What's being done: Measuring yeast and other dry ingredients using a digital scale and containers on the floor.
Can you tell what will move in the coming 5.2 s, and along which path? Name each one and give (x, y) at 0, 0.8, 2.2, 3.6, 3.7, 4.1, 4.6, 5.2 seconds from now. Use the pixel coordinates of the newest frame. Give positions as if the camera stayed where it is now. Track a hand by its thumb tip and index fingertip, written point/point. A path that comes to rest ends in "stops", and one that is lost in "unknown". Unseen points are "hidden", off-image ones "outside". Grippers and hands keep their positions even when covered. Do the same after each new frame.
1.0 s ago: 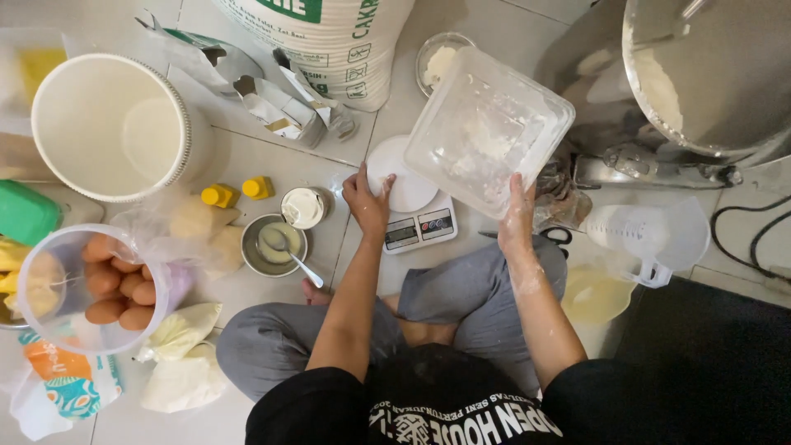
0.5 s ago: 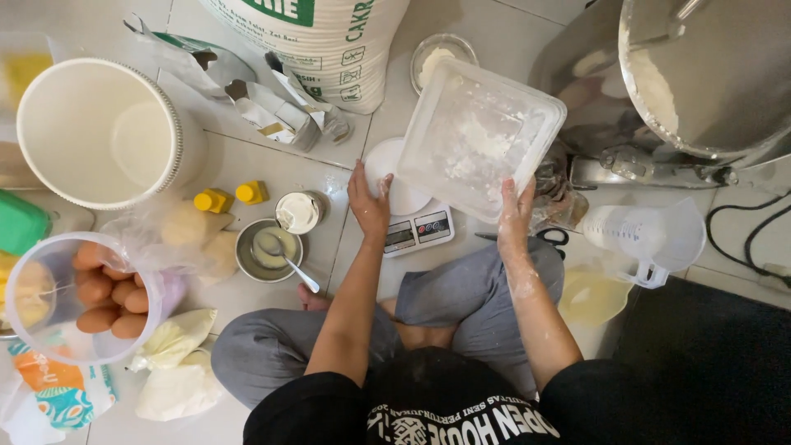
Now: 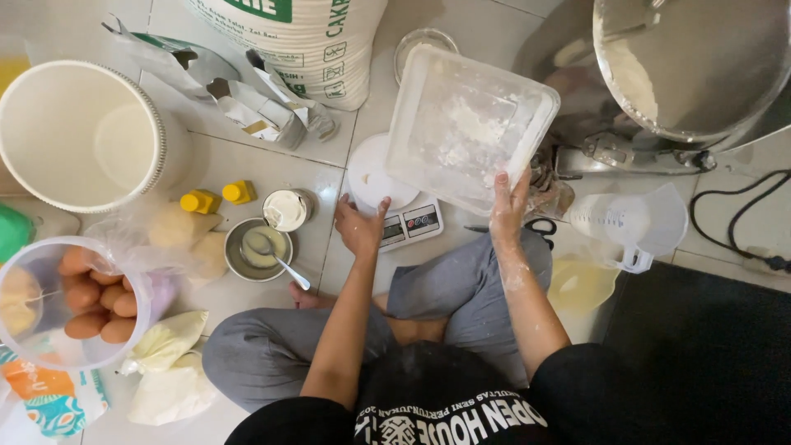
clear square plastic container: (472, 130) (506, 127) (410, 207) (470, 265) (470, 265) (470, 265) (403, 206) (277, 210)
white digital kitchen scale: (393, 195) (394, 200) (318, 239) outside outside outside (553, 110) (389, 189)
left hand: (388, 201)/(346, 196) (386, 199)/(367, 206) (292, 243)/(279, 235) (585, 65)/outside (642, 60)/(737, 12) (373, 177)/(341, 151) (340, 214)/(324, 196) (217, 230)/(184, 225)
right hand: (501, 175)/(522, 154) (534, 171)/(549, 155) (434, 189)/(450, 170) (759, 48)/outside (766, 51)/outside (758, 57)/outside (549, 128)/(582, 85) (390, 171)/(406, 158)

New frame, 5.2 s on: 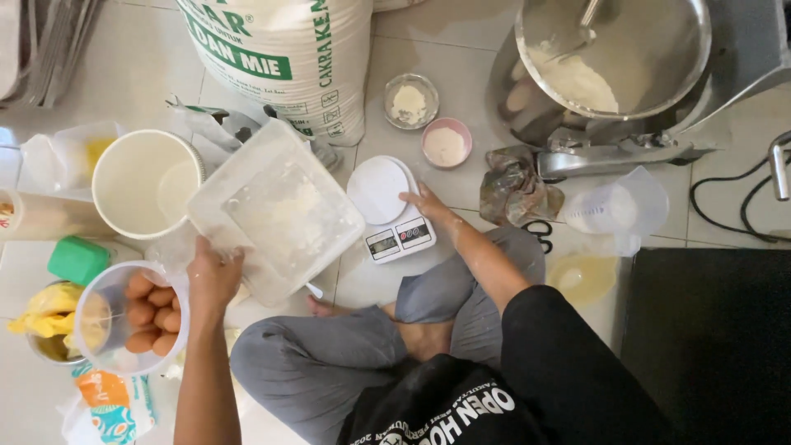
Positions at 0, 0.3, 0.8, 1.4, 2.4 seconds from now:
clear square plastic container: (277, 210) (364, 195) (381, 190) stops
white digital kitchen scale: (389, 208) (395, 244) (386, 212) stops
left hand: (241, 249)/(216, 248) (324, 220)/(305, 208) (345, 200)/(330, 202) (346, 239)/(347, 244) (383, 252)/(380, 242)
right hand: (389, 192)/(405, 182) (408, 189)/(419, 182) (432, 159)/(427, 166) (463, 152)/(464, 155) (434, 198)/(439, 175)

